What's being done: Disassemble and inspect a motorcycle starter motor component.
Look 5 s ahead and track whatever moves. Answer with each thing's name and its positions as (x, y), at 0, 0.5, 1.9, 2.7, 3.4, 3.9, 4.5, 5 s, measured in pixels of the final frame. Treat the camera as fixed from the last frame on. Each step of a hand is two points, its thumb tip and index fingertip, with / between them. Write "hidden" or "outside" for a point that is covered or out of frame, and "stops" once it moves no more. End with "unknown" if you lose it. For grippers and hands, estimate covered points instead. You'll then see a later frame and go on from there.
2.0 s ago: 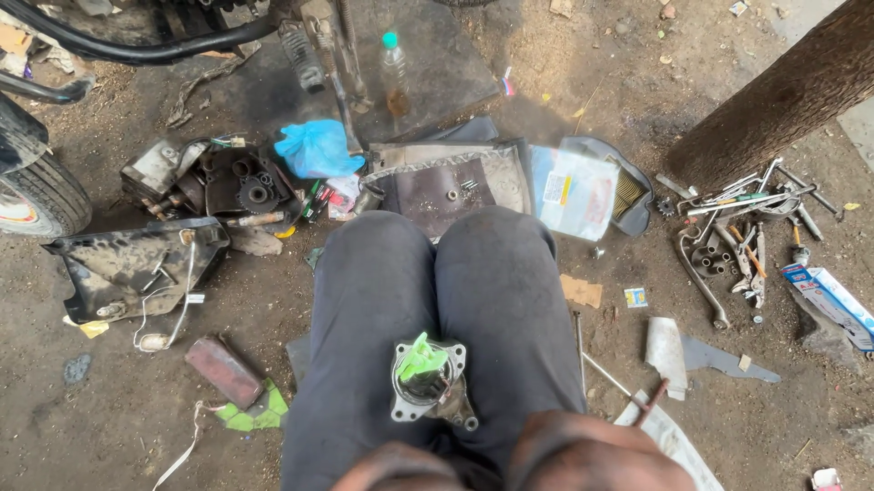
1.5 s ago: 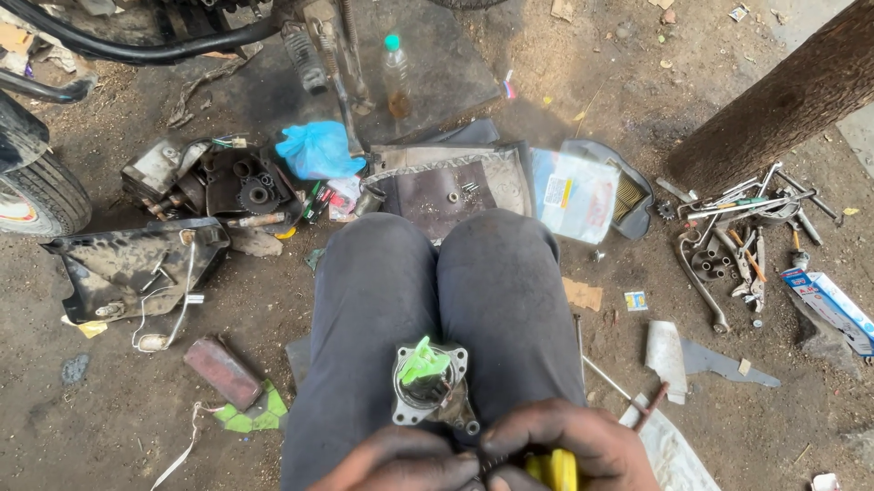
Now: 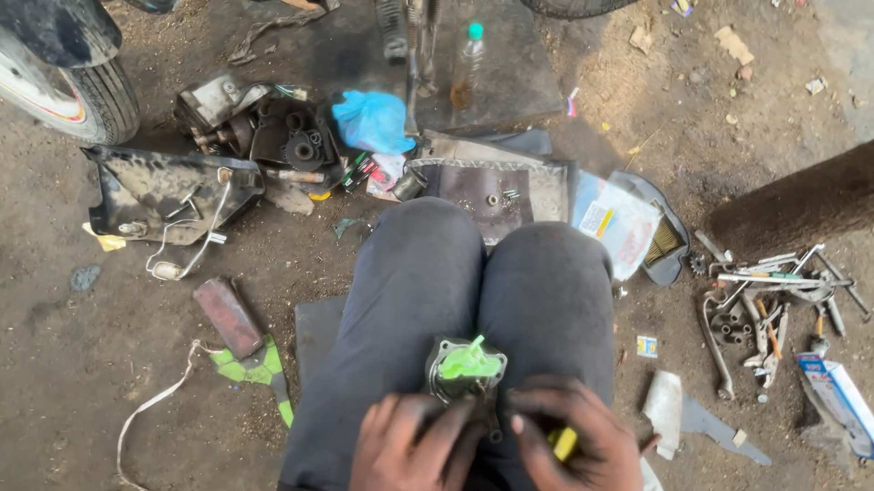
metal starter motor end housing with green clip: (466, 378) (466, 370) (470, 356) (471, 352) (486, 352) (465, 338) stops
yellow plastic clothespin: (564, 443) (534, 416) (541, 402) (560, 415) (558, 414) (534, 408) (530, 412) (519, 404)
left hand: (470, 435)/(465, 402) (469, 446)/(475, 428) (473, 424)/(459, 384) (473, 404)/(451, 378) (462, 393)/(453, 360) (439, 394)/(441, 365) (446, 405)/(460, 361) (447, 397)/(461, 362)
right hand: (522, 422)/(518, 401) (496, 388)/(498, 369) (513, 377)/(513, 355) (522, 388)/(520, 364) (516, 382)/(527, 367) (497, 377)/(504, 361) (503, 377)/(509, 355) (500, 372)/(501, 348)

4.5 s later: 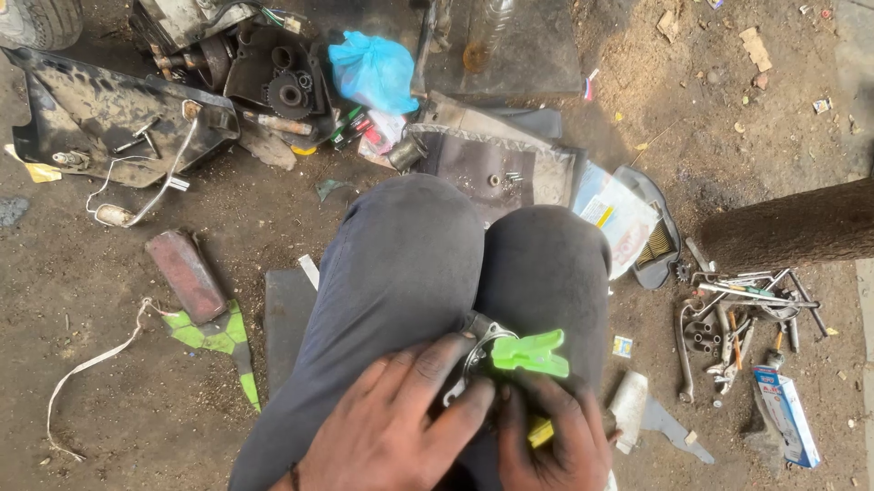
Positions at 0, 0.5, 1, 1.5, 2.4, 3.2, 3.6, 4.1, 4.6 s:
yellow plastic clothespin: (541, 434) (533, 427) (521, 423) (529, 427) (528, 424) (535, 420) (530, 421) (524, 422) (532, 418)
left hand: (459, 428)/(476, 379) (461, 420)/(479, 381) (469, 411)/(480, 374) (470, 407)/(469, 390) (477, 405)/(492, 359) (486, 403)/(498, 366) (481, 408)/(504, 376) (472, 404)/(495, 369) (476, 407)/(500, 355)

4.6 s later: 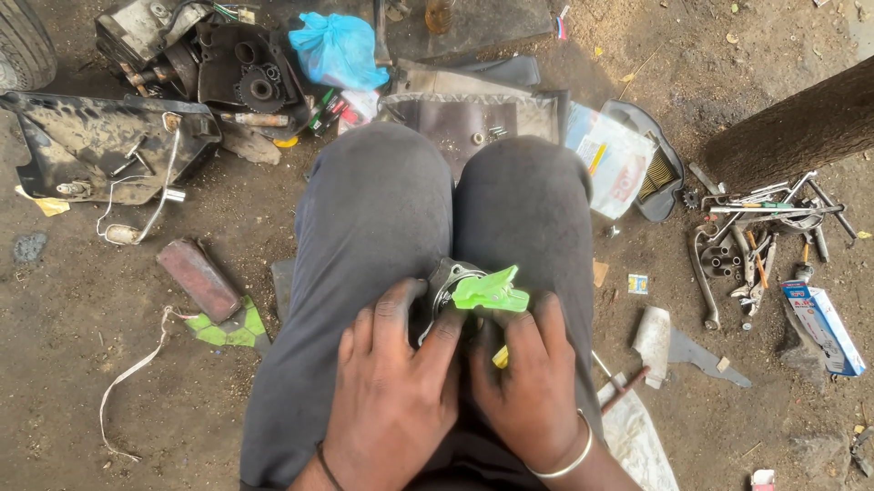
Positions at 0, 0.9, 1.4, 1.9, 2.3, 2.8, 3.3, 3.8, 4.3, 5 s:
yellow plastic clothespin: (501, 357) (517, 351) (519, 351) (522, 350) (522, 351) (514, 353) (523, 352) (513, 354) stops
left hand: (445, 355)/(458, 301) (457, 349)/(462, 300) (456, 357)/(466, 303) (457, 356)/(466, 303) (456, 353)/(466, 302) (457, 350)/(463, 305) (453, 351)/(463, 318) (443, 346)/(448, 313) (440, 344)/(436, 322) (431, 348)/(451, 315)

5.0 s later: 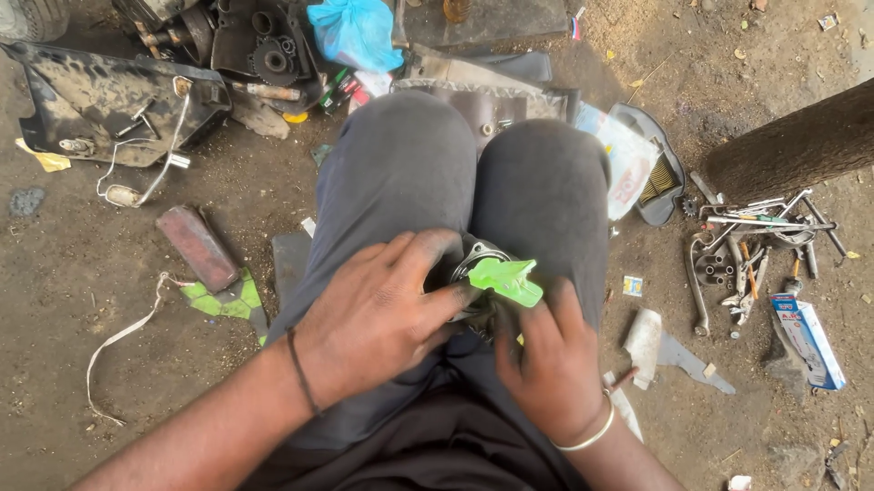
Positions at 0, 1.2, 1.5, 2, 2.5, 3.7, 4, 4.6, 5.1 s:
metal starter motor end housing with green clip: (479, 280) (483, 270) (484, 257) (482, 257) (478, 262) (483, 271) stops
yellow plastic clothespin: (520, 338) (536, 324) (537, 308) (528, 312) (535, 312) (528, 322) (537, 320) hidden hidden
left hand: (445, 324)/(467, 291) (459, 315)/(466, 280) (457, 298)/(460, 275) (451, 280)/(452, 275) (456, 306)/(461, 274) (441, 283)/(475, 263) (443, 290)/(473, 270) (445, 300)/(470, 263) (447, 302)/(477, 265)
right hand: (503, 314)/(500, 283) (511, 295)/(504, 272) (515, 283)/(505, 259) (508, 287)/(503, 261) (509, 284)/(507, 266) (494, 306)/(503, 264) (508, 309)/(509, 266) (499, 308)/(503, 267) (505, 295)/(503, 268)

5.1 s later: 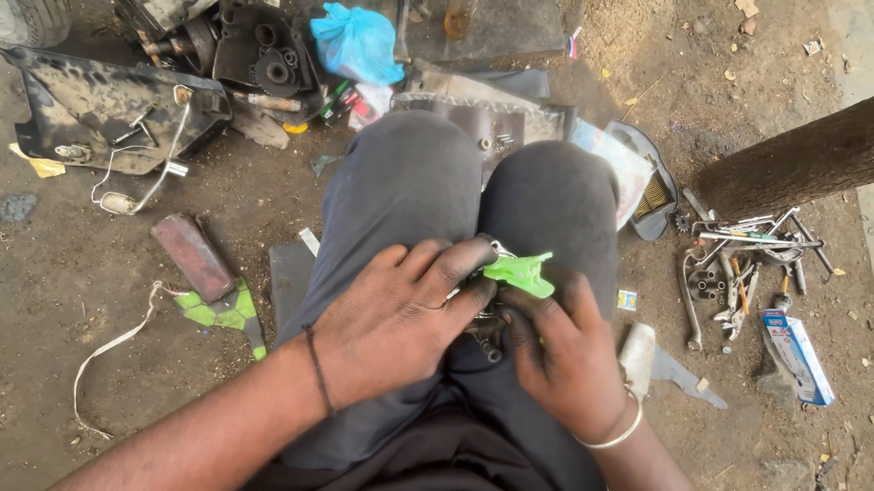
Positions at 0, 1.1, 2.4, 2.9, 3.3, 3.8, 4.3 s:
metal starter motor end housing with green clip: (492, 293) (486, 291) (500, 298) (499, 290) (502, 287) (514, 288) (510, 286)
yellow plastic clothespin: hidden hidden hidden hidden hidden (562, 337) (550, 322)
left hand: (452, 323)/(483, 287) (460, 319)/(490, 290) (450, 315)/(496, 284) (458, 315)/(495, 282) (466, 316)/(497, 283) (476, 313)/(509, 279) (467, 310)/(496, 280)

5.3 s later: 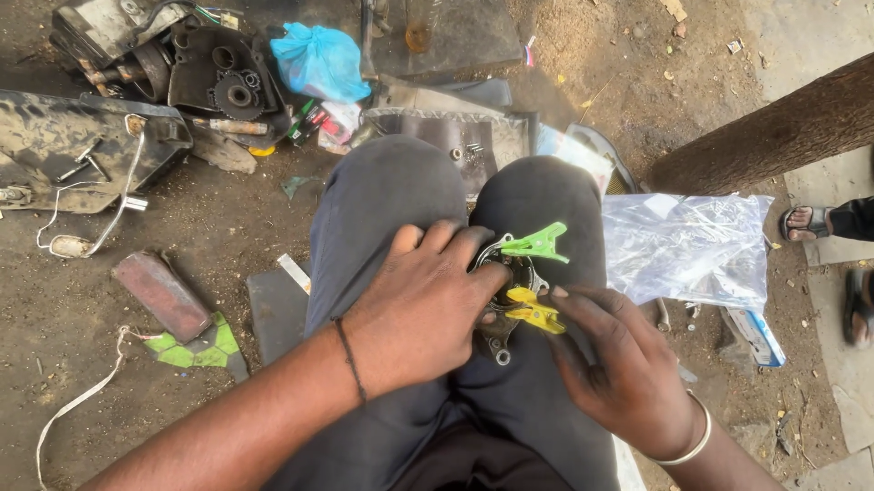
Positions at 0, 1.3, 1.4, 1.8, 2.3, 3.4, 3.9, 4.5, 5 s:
metal starter motor end housing with green clip: (505, 284) (507, 281) (508, 281) (514, 284) (510, 281) (516, 283) (524, 284) (513, 317) (509, 313)
yellow plastic clothespin: (534, 311) (517, 316) (518, 318) (522, 322) (530, 326) (527, 338) (575, 425) (553, 480) hidden
left hand: (480, 317)/(494, 285) (473, 316)/(494, 282) (472, 316)/(495, 280) (473, 316)/(504, 275) (480, 316)/(503, 285) (479, 309)/(513, 280) (489, 310)/(517, 279) (473, 332)/(511, 312) (472, 333)/(498, 313)
right hand: (552, 337)/(563, 292) (545, 350)/(537, 331) (542, 352)/(536, 330) (540, 351)/(542, 321) (549, 349)/(562, 323) (539, 363)/(545, 339) (578, 440)/(579, 395) (518, 414)/(536, 373) (504, 355)/(519, 325)

